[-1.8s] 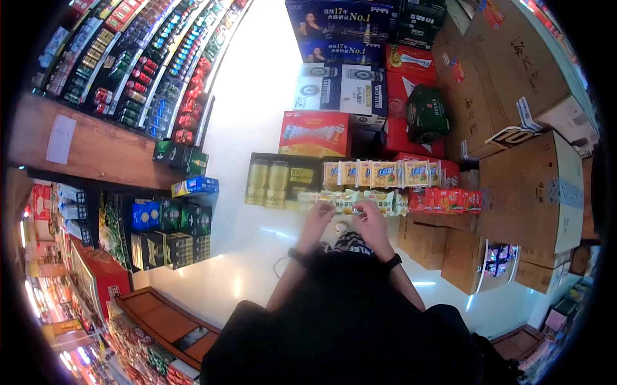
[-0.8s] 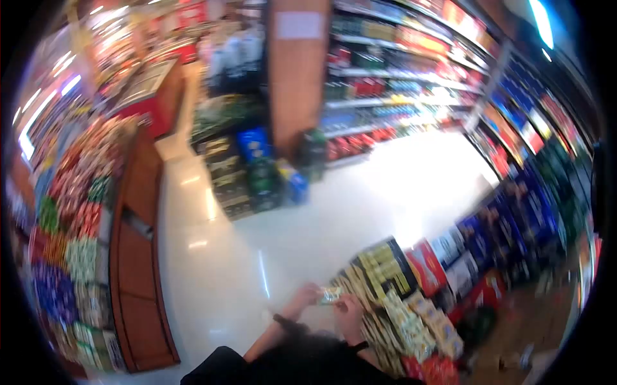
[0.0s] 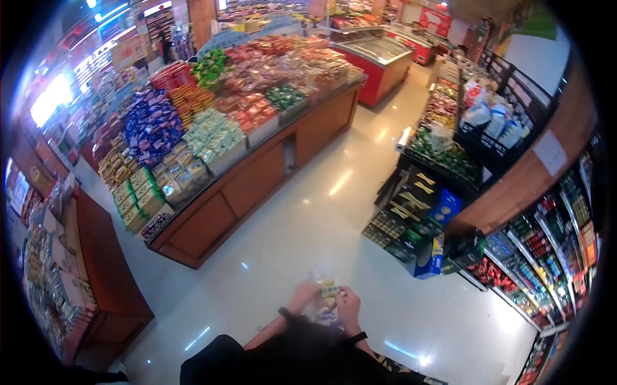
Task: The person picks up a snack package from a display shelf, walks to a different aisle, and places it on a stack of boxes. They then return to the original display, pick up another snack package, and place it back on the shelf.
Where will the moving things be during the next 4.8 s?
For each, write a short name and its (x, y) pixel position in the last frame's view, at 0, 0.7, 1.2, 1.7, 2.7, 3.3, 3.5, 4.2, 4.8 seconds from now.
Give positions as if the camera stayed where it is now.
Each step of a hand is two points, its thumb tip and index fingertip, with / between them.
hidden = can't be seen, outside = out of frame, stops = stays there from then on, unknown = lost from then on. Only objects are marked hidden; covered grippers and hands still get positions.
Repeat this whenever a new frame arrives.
pale green and yellow snack packet: (330, 288) (278, 192) (236, 165) (220, 145) (222, 125) (219, 122) (218, 123) hidden hidden
left hand: (319, 289)/(319, 295) (276, 196)/(270, 194) (236, 168)/(231, 165) (218, 150)/(215, 151) (217, 135)/(216, 135) (216, 131)/(215, 127) (213, 134)/(214, 132) (234, 174)/(238, 175) (288, 269)/(292, 272)
right hand: (339, 294)/(337, 291) (290, 194)/(289, 185) (245, 166)/(245, 161) (230, 149)/(233, 146) (227, 125)/(227, 122) (224, 125)/(225, 121) (223, 129)/(224, 124) (237, 193)/(242, 194) (269, 284)/(273, 283)

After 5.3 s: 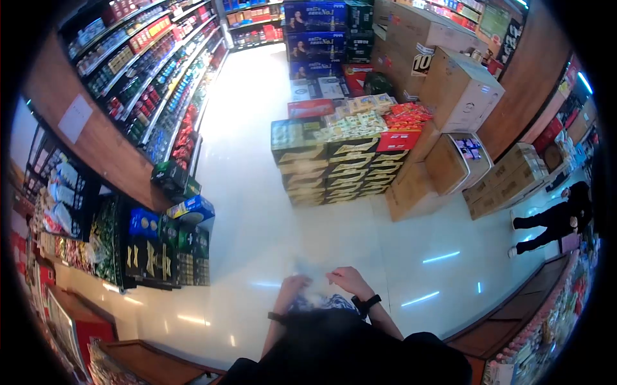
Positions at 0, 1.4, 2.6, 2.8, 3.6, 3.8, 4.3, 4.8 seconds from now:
pale green and yellow snack packet: hidden (336, 119) (296, 149) (276, 178) (278, 330) (278, 358) outside outside
left hand: (303, 278)/(310, 281) (325, 125)/(324, 127) (293, 156)/(288, 159) (278, 182)/(271, 187) (282, 323)/(276, 334) (280, 349)/(276, 358) outside outside
right hand: (328, 275)/(333, 281) (344, 113)/(345, 113) (301, 142)/(301, 142) (285, 171)/(284, 171) (282, 317)/(275, 318) (279, 345)/(272, 346) outside outside

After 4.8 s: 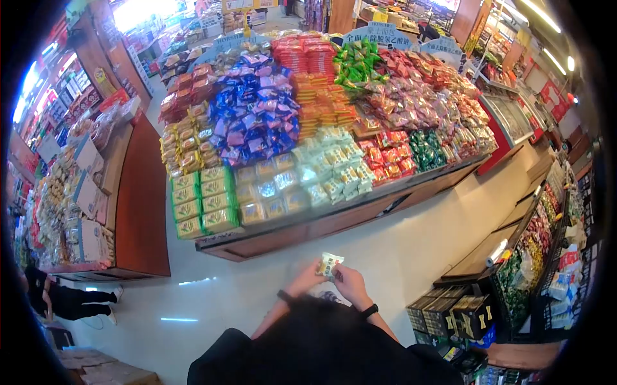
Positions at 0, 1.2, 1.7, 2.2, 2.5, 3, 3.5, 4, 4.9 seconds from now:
pale green and yellow snack packet: (330, 266) (336, 180) (337, 176) (339, 182) hidden hidden hidden hidden hidden
left hand: (329, 278)/(324, 262) (336, 191)/(326, 184) (340, 188)/(325, 181) (333, 191)/(326, 184) (324, 217)/(326, 213) (351, 284)/(352, 285) outside outside outside
right hand: (336, 278)/(336, 274) (347, 181)/(343, 178) (353, 174)/(351, 169) (353, 199)/(355, 192) (344, 256)/(347, 255) (343, 326)/(344, 326) outside outside outside

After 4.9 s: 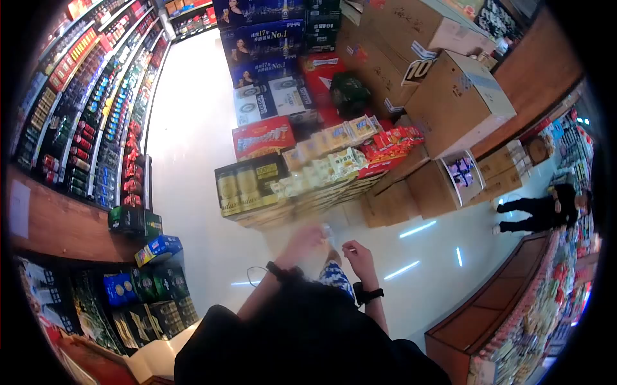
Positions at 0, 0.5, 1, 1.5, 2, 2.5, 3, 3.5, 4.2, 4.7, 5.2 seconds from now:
pale green and yellow snack packet: hidden hidden (343, 154) (333, 159) (302, 228) (290, 350) outside outside outside outside outside
left hand: (316, 232)/(320, 232) (333, 172)/(332, 170) (333, 166)/(332, 164) (326, 173)/(321, 170) (299, 235)/(293, 230) (289, 362)/(284, 355) outside outside outside outside outside
right hand: (345, 250)/(344, 247) (365, 165)/(362, 158) (356, 159)/(353, 150) (348, 167)/(348, 164) (317, 223)/(308, 213) (294, 339)/(283, 338) outside outside outside outside outside

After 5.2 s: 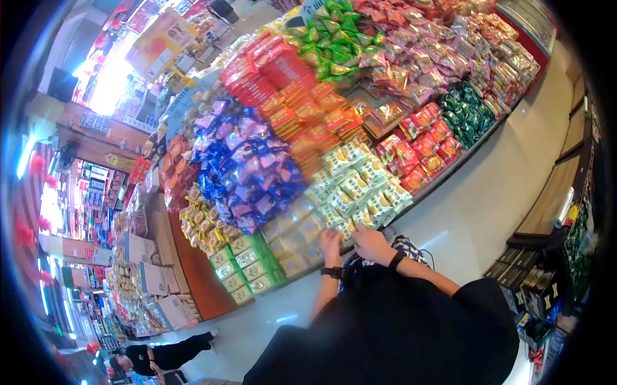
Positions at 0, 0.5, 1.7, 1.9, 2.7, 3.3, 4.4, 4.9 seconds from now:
left hand: (341, 231)/(331, 226) (343, 231)/(336, 229) (336, 244)/(342, 244) (354, 264)/(358, 265) outside outside outside outside
right hand: (357, 244)/(357, 239) (358, 238)/(356, 232) (347, 294)/(351, 288) (351, 310)/(357, 305) outside outside outside outside

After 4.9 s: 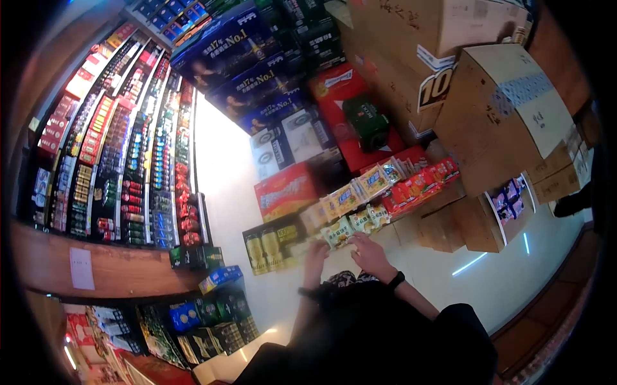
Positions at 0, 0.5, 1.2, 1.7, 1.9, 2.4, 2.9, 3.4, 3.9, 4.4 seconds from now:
pale green and yellow snack packet: (337, 233) (326, 235) (266, 334) outside outside outside outside outside stops
left hand: (325, 246)/(325, 241) (323, 243)/(321, 236) (264, 334)/(267, 327) outside outside outside outside outside stops
right hand: (353, 253)/(351, 242) (343, 251)/(341, 243) (272, 324)/(267, 321) outside outside outside outside outside outside outside

